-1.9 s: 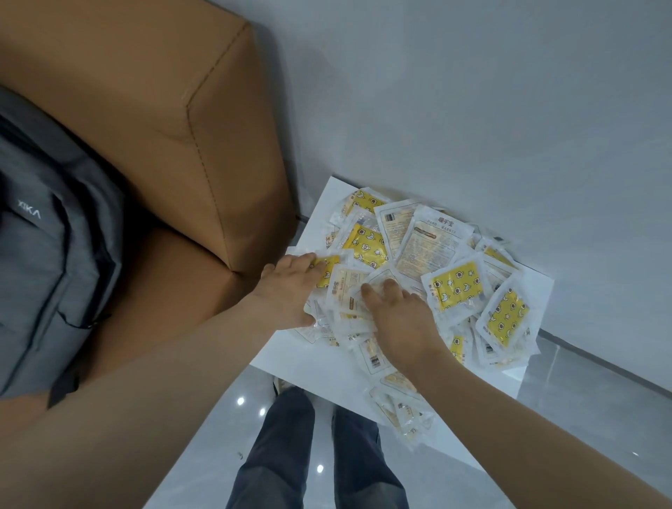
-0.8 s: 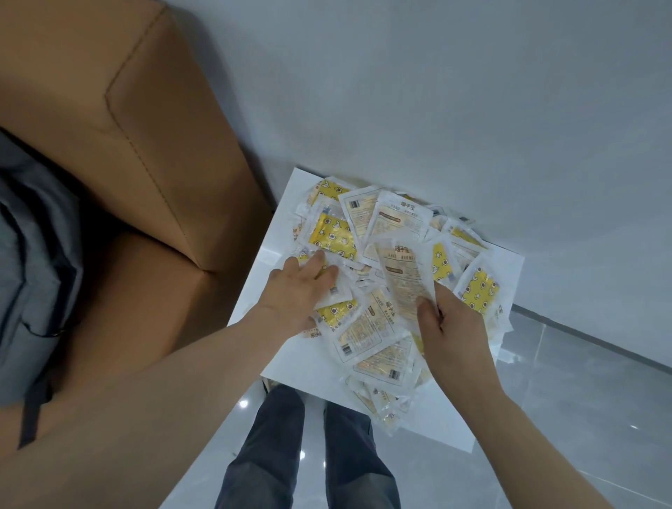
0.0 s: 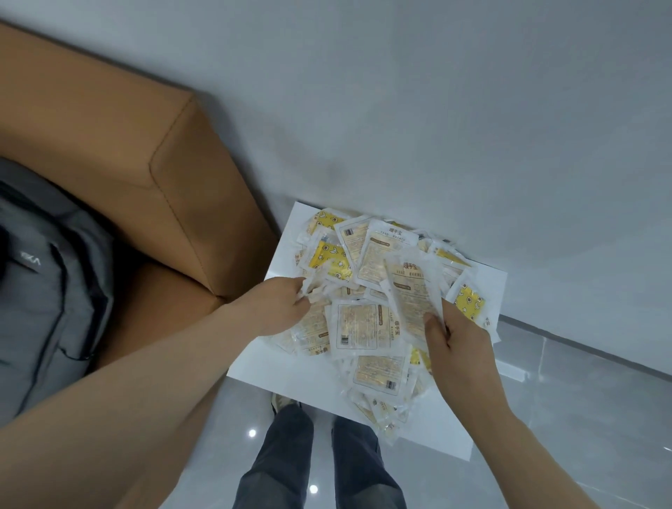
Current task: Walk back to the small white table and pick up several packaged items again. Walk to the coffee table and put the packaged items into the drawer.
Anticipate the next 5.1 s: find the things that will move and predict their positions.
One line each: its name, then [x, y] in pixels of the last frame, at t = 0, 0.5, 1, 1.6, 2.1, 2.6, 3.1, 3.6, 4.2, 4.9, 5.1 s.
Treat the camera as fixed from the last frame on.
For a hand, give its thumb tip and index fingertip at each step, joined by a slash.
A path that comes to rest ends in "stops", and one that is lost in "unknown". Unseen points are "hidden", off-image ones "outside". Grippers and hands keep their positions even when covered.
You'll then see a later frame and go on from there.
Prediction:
bunch of white and yellow packets: [414, 294] [456, 279] hidden hidden hidden hidden hidden hidden hidden hidden hidden
left hand: [306, 292]/[292, 311] [306, 284]/[300, 292] unknown
right hand: [432, 314]/[416, 302] [483, 303]/[451, 287] unknown

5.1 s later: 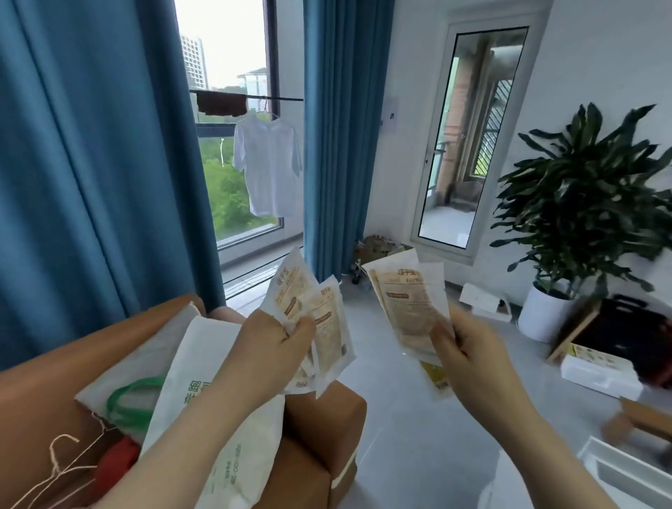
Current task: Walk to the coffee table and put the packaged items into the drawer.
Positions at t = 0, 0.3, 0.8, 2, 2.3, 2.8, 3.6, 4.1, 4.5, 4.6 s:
bunch of white and yellow packets: [410, 306] [402, 311] [458, 349] [553, 324] [579, 321] [620, 323] [665, 331] outside outside outside
bunch of white and yellow packets: [310, 325] [328, 308] [399, 320] [516, 297] [545, 297] [589, 300] [663, 309] outside outside outside
left hand: [307, 312]/[309, 305] [329, 296]/[332, 292] [399, 314]/[394, 326] [518, 292]/[513, 296] [549, 292]/[543, 296] [595, 295]/[595, 300] [671, 305]/outside outside outside outside
right hand: [436, 324]/[412, 322] [419, 320]/[413, 332] [472, 358]/[466, 358] [566, 335]/[562, 328] [590, 332]/[585, 325] [628, 332]/[620, 323] [664, 338]/[658, 327] outside outside outside

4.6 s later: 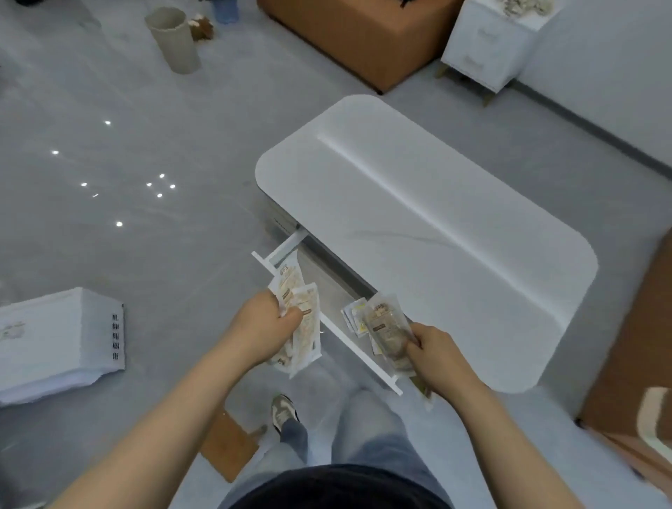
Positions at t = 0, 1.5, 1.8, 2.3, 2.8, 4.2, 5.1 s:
bunch of white and yellow packets: [388, 331] [351, 267] [349, 273] [346, 285] [343, 287] [333, 276] [331, 269]
bunch of white and yellow packets: [295, 317] [304, 232] [307, 248] [315, 266] [320, 274] [317, 262] [311, 240]
left hand: [295, 306]/[296, 308] [304, 234]/[303, 235] [308, 248]/[307, 250] [315, 266]/[316, 264] [317, 271]/[317, 273] [314, 270]/[316, 264] [393, 190]/[402, 183]
right hand: [410, 342]/[397, 343] [359, 283]/[353, 284] [355, 285]/[350, 287] [352, 295]/[348, 292] [348, 297]/[348, 291] [336, 287]/[346, 281] [420, 213]/[441, 203]

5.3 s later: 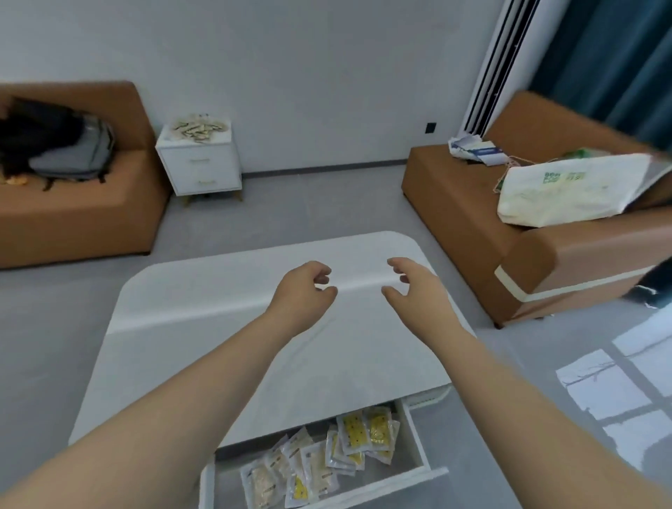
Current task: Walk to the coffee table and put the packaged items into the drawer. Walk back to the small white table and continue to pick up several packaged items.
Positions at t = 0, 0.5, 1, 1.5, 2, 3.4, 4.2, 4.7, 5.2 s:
left hand: [332, 285]/[330, 268] [623, 148]/[610, 129] outside outside outside outside outside [292, 6]/[284, 2] [242, 17]/[234, 13]
right hand: [385, 285]/[388, 257] outside outside outside outside outside outside outside [255, 11]/[247, 5]

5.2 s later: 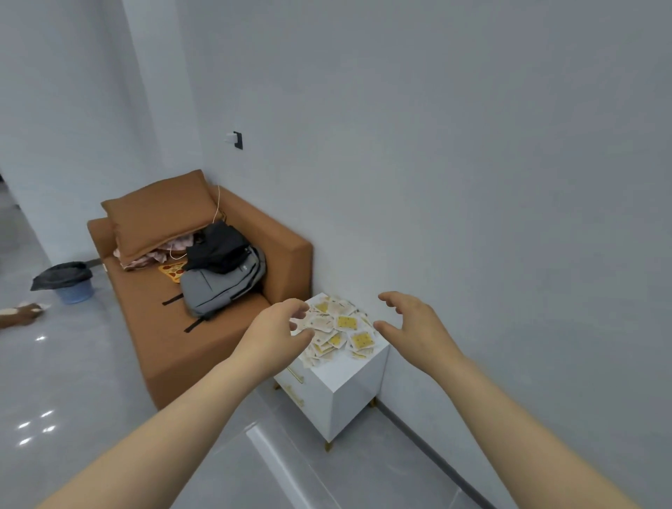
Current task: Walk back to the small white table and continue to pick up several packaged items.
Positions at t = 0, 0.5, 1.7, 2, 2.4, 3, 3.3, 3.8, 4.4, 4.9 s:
left hand: [313, 326]/[311, 302] [283, 265]/[286, 255] [305, 254]/[309, 251] [306, 281]/[310, 279] [313, 302]/[316, 299] [314, 325]/[317, 316] [314, 335]/[325, 316] [315, 335]/[325, 319] [301, 320]/[305, 317] [302, 320]/[303, 318]
right hand: [376, 319]/[378, 291] [321, 268]/[327, 254] [326, 265]/[334, 261] [327, 289]/[336, 286] [329, 312]/[337, 311] [324, 331]/[333, 330] [324, 334]/[334, 332] [327, 338]/[336, 336] [312, 341]/[327, 324] [317, 340]/[329, 326]

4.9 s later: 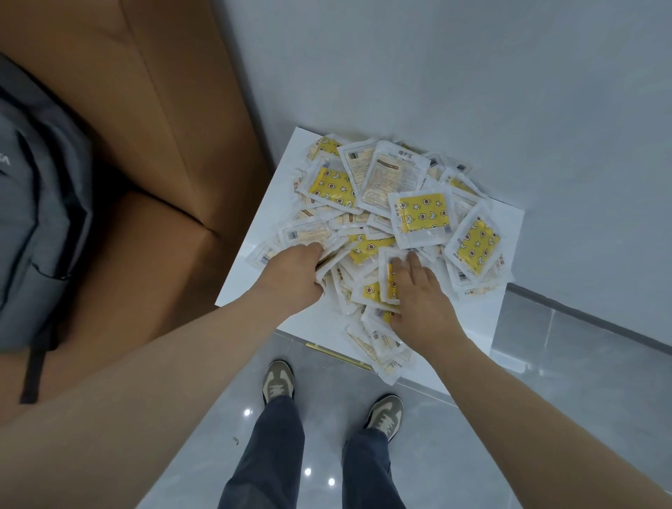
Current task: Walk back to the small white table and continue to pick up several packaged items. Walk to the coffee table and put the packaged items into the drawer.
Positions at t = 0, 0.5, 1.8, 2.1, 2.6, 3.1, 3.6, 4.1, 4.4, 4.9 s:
small stack of white and yellow packets: [331, 256] [332, 254] [331, 266] [375, 241] hidden hidden hidden hidden hidden hidden
thin stack of white and yellow packets: [392, 280] [390, 288] [408, 284] [481, 263] hidden hidden hidden hidden hidden hidden
left hand: [319, 276]/[315, 264] [319, 274]/[316, 260] [319, 282]/[313, 264] [324, 260]/[315, 239] unknown
right hand: [386, 311]/[396, 257] [376, 325]/[396, 267] [427, 313]/[423, 272] [506, 303]/[495, 245] unknown

